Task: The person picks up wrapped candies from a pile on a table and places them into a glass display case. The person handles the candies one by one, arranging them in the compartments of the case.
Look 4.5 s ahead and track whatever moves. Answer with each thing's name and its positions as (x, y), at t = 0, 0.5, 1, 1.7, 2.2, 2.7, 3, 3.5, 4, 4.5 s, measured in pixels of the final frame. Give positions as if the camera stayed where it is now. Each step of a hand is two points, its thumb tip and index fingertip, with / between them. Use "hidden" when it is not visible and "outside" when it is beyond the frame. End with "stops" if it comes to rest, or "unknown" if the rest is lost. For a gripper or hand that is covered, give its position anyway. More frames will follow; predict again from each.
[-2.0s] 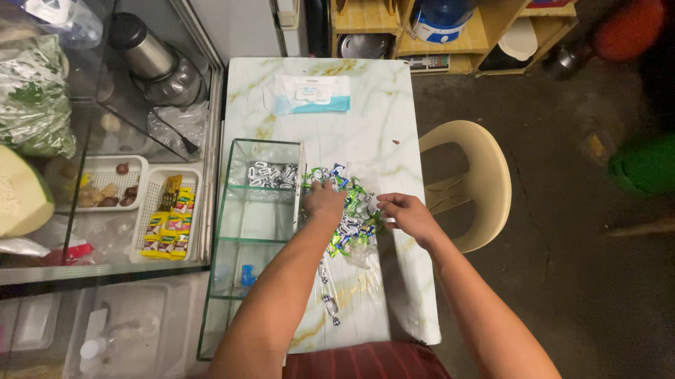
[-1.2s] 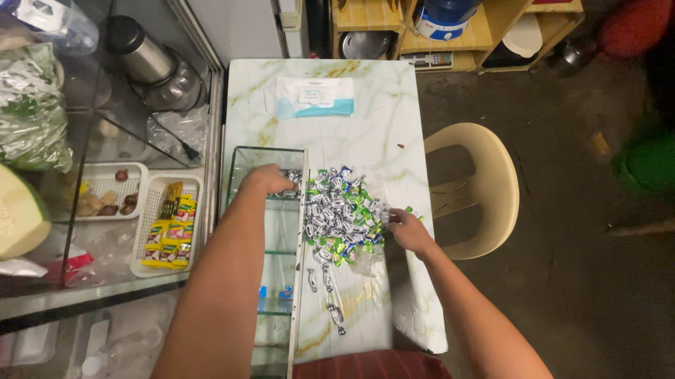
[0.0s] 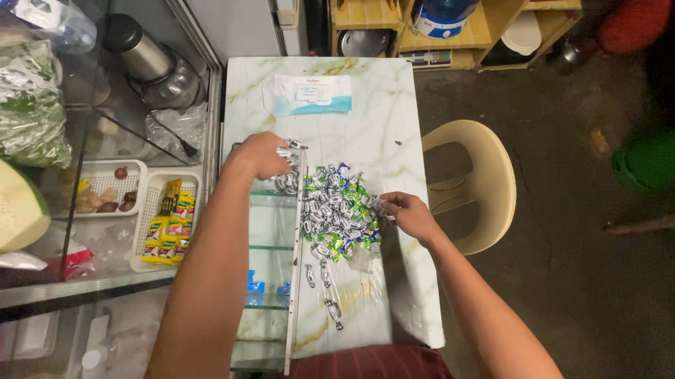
handful of silver wrapped candies: (289, 155) (328, 185) hidden hidden hidden hidden hidden hidden hidden hidden
handful of silver wrapped candies: hidden (276, 185) (276, 185) (290, 184) (286, 177) (335, 190) hidden hidden hidden hidden
handful of silver wrapped candies: hidden hidden hidden hidden hidden (274, 180) (274, 180) (287, 179) (291, 191) (290, 187)
left hand: (286, 172)/(286, 166) (333, 202)/(332, 193) (288, 175)/(271, 171) (300, 199)/(294, 183) (285, 198)/(287, 192) (332, 208)/(336, 202) (335, 204)/(341, 190) (281, 190)/(278, 181) (290, 195)/(290, 194) (301, 178)/(305, 185)
right hand: (385, 204)/(381, 202) (381, 220)/(377, 215) (376, 216)/(373, 212) (378, 204)/(374, 202) (375, 204)/(372, 203) (372, 210)/(368, 205) (374, 212)/(370, 207) (376, 211)/(372, 208) stops

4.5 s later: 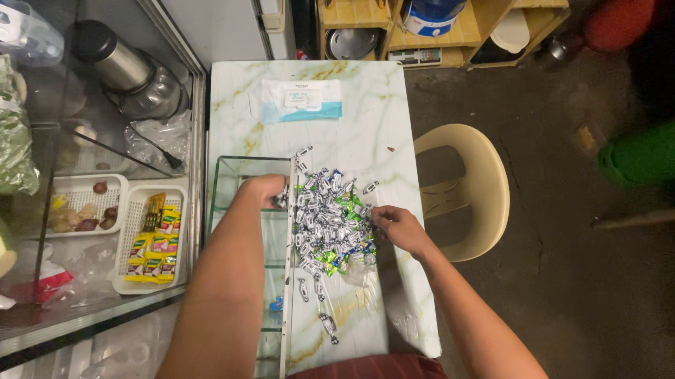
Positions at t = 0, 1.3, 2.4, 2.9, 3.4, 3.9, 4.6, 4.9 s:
blue wrapped candy: (243, 313) (243, 313) (243, 313) (243, 313) (243, 313) (264, 301) (282, 291) (265, 286)
handful of silver wrapped candies: (283, 195) (334, 213) hidden hidden hidden hidden hidden hidden
left hand: (294, 185)/(298, 191) (335, 218)/(331, 211) (285, 192)/(292, 194) (319, 218)/(322, 198) (249, 285)/(242, 277) (245, 285)/(248, 277) (281, 308)/(278, 297) (267, 310)/(270, 296)
right hand: (375, 218)/(371, 216) (371, 229)/(365, 225) (378, 224)/(372, 222) (364, 225)/(359, 223) (351, 249)/(344, 242) (351, 252)/(347, 245) (353, 253)/(347, 246) (357, 251)/(350, 245)

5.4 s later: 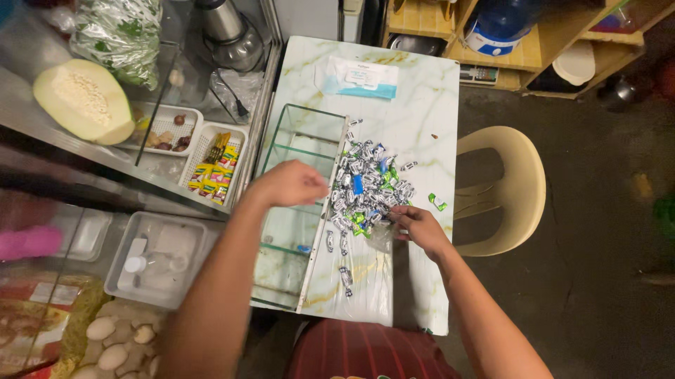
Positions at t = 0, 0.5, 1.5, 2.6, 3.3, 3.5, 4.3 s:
white wet wipe: hidden hidden hidden (377, 168) (289, 253) (290, 269) (242, 288)
left hand: (324, 194)/(322, 194) (277, 231)/(280, 230) (298, 225)/(302, 221) (318, 226)/(311, 213) (277, 259)/(283, 253) (267, 273)/(271, 267) (229, 276)/(229, 269)
right hand: (395, 216)/(391, 213) (404, 222)/(398, 218) (413, 168)/(412, 163) (405, 140)/(398, 141) (297, 241)/(290, 245) (313, 257)/(289, 254) (246, 279)/(245, 268)

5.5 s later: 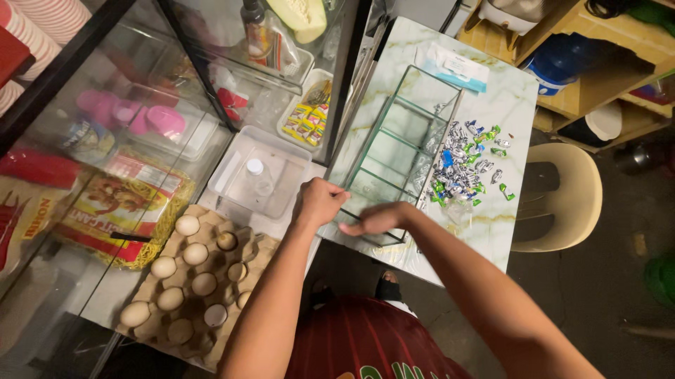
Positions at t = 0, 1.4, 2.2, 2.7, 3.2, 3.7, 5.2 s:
left hand: (349, 194)/(342, 192) (355, 170)/(356, 158) (355, 170)/(357, 158) (357, 167)/(353, 157) (379, 181)/(376, 184) (375, 158)/(361, 179) (380, 165)/(354, 185)
right hand: (342, 232)/(376, 236) (372, 175)/(404, 186) (404, 179)/(378, 174) (393, 189)/(380, 186) (397, 167)/(386, 147) (407, 152)/(407, 139) (406, 152)/(409, 149)

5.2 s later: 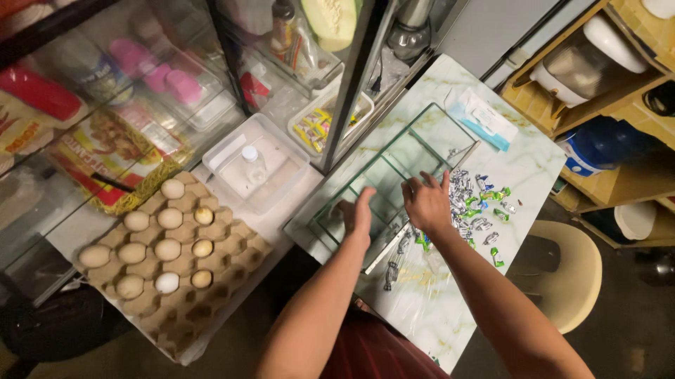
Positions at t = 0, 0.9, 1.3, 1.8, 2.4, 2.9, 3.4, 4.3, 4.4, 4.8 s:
left hand: (373, 190)/(346, 201) (378, 189)/(357, 206) (385, 194)/(377, 208) (390, 198)/(380, 204) (386, 187)/(380, 202) (344, 180)/(344, 180) (336, 175)/(341, 174) (354, 238)/(352, 238) (360, 247)/(358, 251) (361, 249)/(360, 256)

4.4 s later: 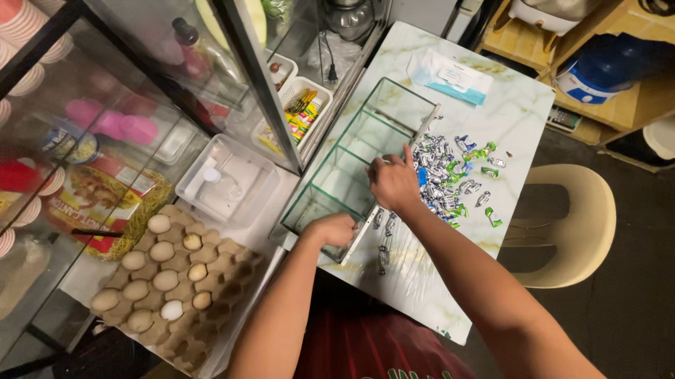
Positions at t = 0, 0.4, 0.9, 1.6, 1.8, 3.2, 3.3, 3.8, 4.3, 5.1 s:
white wet wipe: (355, 223) hidden hidden (336, 166) (350, 162) (381, 128) (387, 161) hidden hidden hidden
left hand: (349, 237)/(350, 241) (351, 239)/(353, 245) (352, 236)/(353, 240) (330, 172)/(335, 167) (337, 151)/(344, 151) (377, 135)/(378, 144) (388, 151)/(380, 157) (402, 182)/(390, 180) (388, 177)/(381, 178) (387, 185)/(377, 181)
right hand: (368, 169)/(375, 168) (370, 171)/(377, 169) (371, 174)/(378, 173) (394, 147)/(391, 148) (402, 154)/(407, 132) (406, 159)/(428, 132) stops

